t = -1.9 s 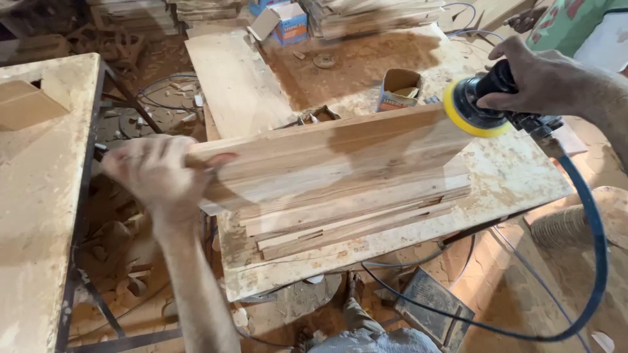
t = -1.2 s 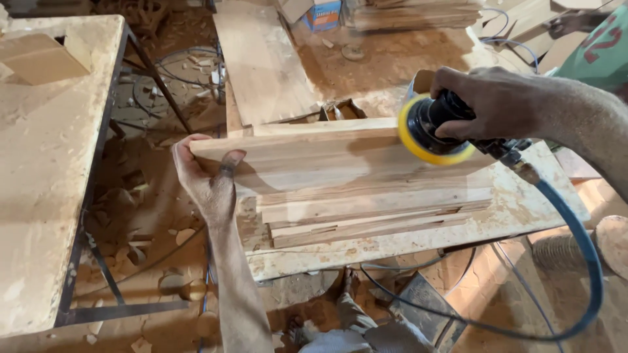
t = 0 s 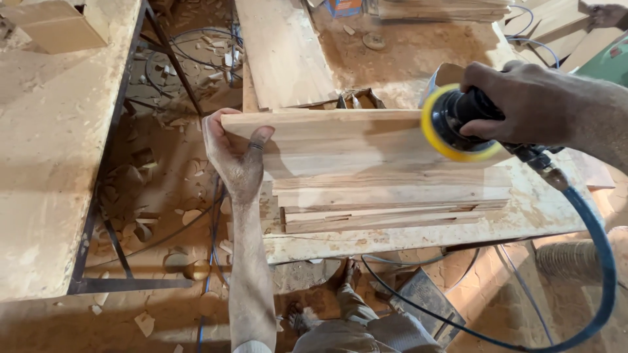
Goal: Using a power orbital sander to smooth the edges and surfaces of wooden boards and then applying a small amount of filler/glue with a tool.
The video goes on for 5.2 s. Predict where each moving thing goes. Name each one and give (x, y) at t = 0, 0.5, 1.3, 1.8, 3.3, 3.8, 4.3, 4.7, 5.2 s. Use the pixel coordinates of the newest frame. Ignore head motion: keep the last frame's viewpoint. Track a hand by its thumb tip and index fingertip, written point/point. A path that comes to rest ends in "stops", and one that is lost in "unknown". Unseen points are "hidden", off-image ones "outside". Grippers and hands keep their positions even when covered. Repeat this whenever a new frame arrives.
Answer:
black orbital sander with yellow pad: (467, 120) (405, 117) (356, 114) (275, 125) (453, 147) (607, 138) (506, 97) (284, 114) (434, 90)
long light wooden board: (365, 143) (370, 140) (372, 141) (368, 147) (381, 160) (404, 155) (362, 140) (392, 132) (364, 129)
left hand: (274, 128)/(240, 117) (270, 129)/(238, 117) (276, 128)/(241, 118) (266, 131)/(202, 113) (271, 178)/(237, 170) (272, 159)/(238, 157) (214, 149)/(215, 140) (189, 167)/(218, 132) (175, 160)/(201, 144)
right hand: (464, 132)/(470, 90) (404, 127)/(410, 89) (356, 124)/(357, 83) (268, 135)/(258, 93) (446, 150)/(444, 114) (609, 141)/outside (492, 120)/(544, 85) (297, 136)/(283, 121) (423, 110)/(466, 71)

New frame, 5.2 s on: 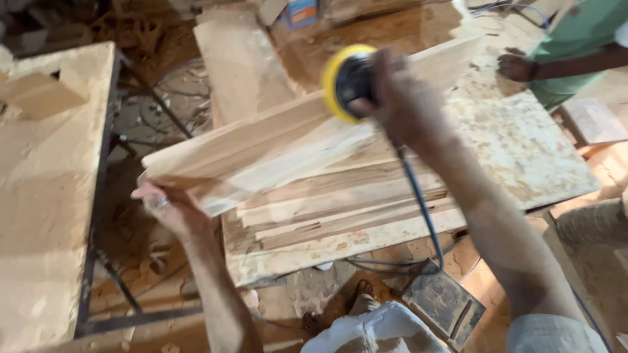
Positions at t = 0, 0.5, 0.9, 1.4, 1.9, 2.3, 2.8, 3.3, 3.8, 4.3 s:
black orbital sander with yellow pad: (357, 83) (547, 142) (550, 263) (495, 279) (446, 263) (456, 257) (458, 261) (457, 255) (464, 253) (463, 252)
long light wooden board: (314, 132) (336, 122) (332, 112) (381, 115) (416, 128) (411, 128) (421, 125) stops
left hand: (137, 200)/(163, 180) (160, 129)/(152, 112) (328, 73)/(291, 84) (373, 54)/(356, 69) (475, 150)/(443, 152) (458, 133)/(434, 144) (458, 136)/(438, 146) (455, 134)/(430, 147) stops
right hand: (354, 104)/(381, 58) (540, 148)/(610, 126) (558, 264)/(597, 269) (500, 281)/(523, 277) (452, 266)/(461, 258) (458, 256)/(470, 251) (453, 264)/(471, 255) (447, 267)/(481, 252) (459, 265)/(484, 249) (456, 262)/(481, 248)

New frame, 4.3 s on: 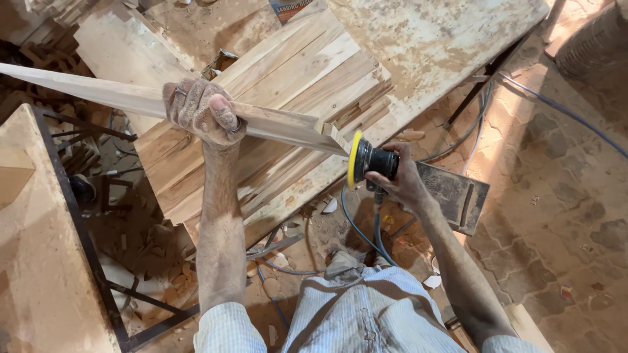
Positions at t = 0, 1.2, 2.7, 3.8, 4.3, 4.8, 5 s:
black orbital sander with yellow pad: (373, 162) (364, 156) (375, 147) (427, 198) (431, 207) (429, 206) (426, 204)
long light wooden board: (182, 106) (167, 113) (171, 111) (192, 60) (188, 83) (185, 102) (184, 109)
left hand: (212, 95)/(224, 107) (216, 97)/(223, 108) (271, 79)/(269, 83) (253, 10)/(228, 15) unknown
right hand: (369, 174)/(389, 149) (358, 177)/(387, 139) (385, 151)/(407, 152) (436, 194)/(455, 201) (441, 204)/(457, 214) (437, 202)/(453, 208) (435, 201)/(452, 205)

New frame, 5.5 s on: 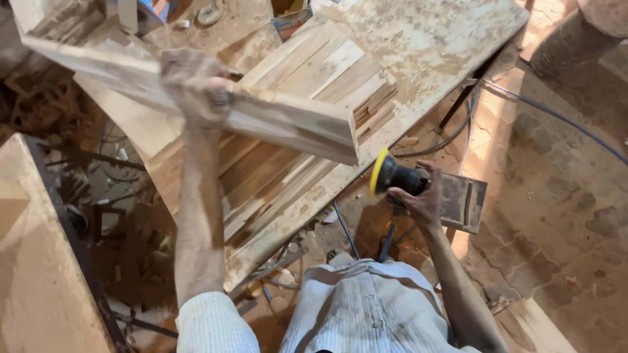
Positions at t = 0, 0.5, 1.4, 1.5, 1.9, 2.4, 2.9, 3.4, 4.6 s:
black orbital sander with yellow pad: (396, 176) (372, 168) (371, 173) (371, 174) (373, 177) (371, 172) (369, 171) (367, 163) (364, 162)
long light wooden board: (206, 100) (216, 93) (225, 90) (226, 89) (231, 90) (229, 88) (227, 89) (229, 90) (231, 92)
left hand: (215, 78)/(221, 83) (236, 64)/(245, 78) (237, 69)/(251, 85) (237, 68)/(253, 85) (239, 65)/(254, 84) (238, 65)/(253, 82) (236, 65)/(251, 83) (231, 66)/(251, 83) (232, 71)/(250, 87)
right hand: (390, 192)/(418, 164) (369, 181)/(391, 157) (369, 191)/(394, 164) (369, 192)/(394, 166) (369, 191)/(394, 168) (368, 190)/(392, 165) (366, 190)/(392, 163) (363, 188)/(391, 156) (356, 188)/(394, 155)

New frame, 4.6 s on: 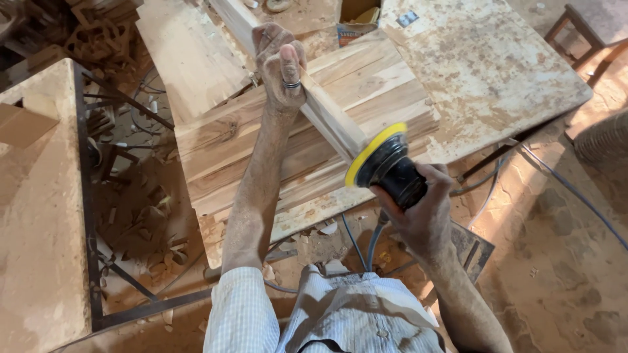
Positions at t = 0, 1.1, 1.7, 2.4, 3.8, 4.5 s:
black orbital sander with yellow pad: (389, 167) (382, 152) (406, 151) (390, 146) (421, 157) (532, 196)
long light wooden board: (280, 69) (276, 65) (280, 74) (254, 51) (247, 63) (275, 120)
left hand: (287, 48)/(297, 69) (285, 42)/(298, 60) (284, 53)/(291, 67) (307, 5)/(309, 26) (328, 56)/(309, 29) (315, 66)/(280, 68)
right hand: (373, 191)/(420, 167) (367, 175)/(415, 155) (413, 143)/(420, 137) (398, 148)/(412, 150) (420, 157)/(466, 162) (530, 201)/(589, 200)

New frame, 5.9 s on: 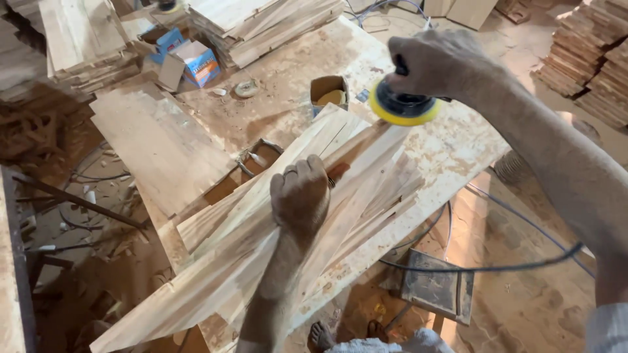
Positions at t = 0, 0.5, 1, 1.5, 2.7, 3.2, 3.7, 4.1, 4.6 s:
black orbital sander with yellow pad: (404, 94) (419, 90) (419, 84) (411, 75) (310, 157) (214, 232) (281, 174) (317, 136) (337, 114)
long light wooden board: (275, 230) (276, 228) (284, 217) (280, 217) (303, 209) (309, 202) (314, 198) (306, 199) (301, 193)
left hand: (345, 162)/(310, 173) (343, 160)/(310, 176) (354, 160)/(317, 176) (339, 144)/(301, 158) (180, 266)/(146, 265) (195, 262)/(153, 261) (197, 253)/(159, 255) stops
right hand: (392, 77)/(406, 60) (405, 73)/(421, 54) (390, 87)/(393, 80) (408, 76)/(430, 52) (293, 161)/(293, 129) (186, 241)/(185, 203) (268, 176)/(265, 143) (306, 134)/(311, 103) (324, 111)/(329, 85)

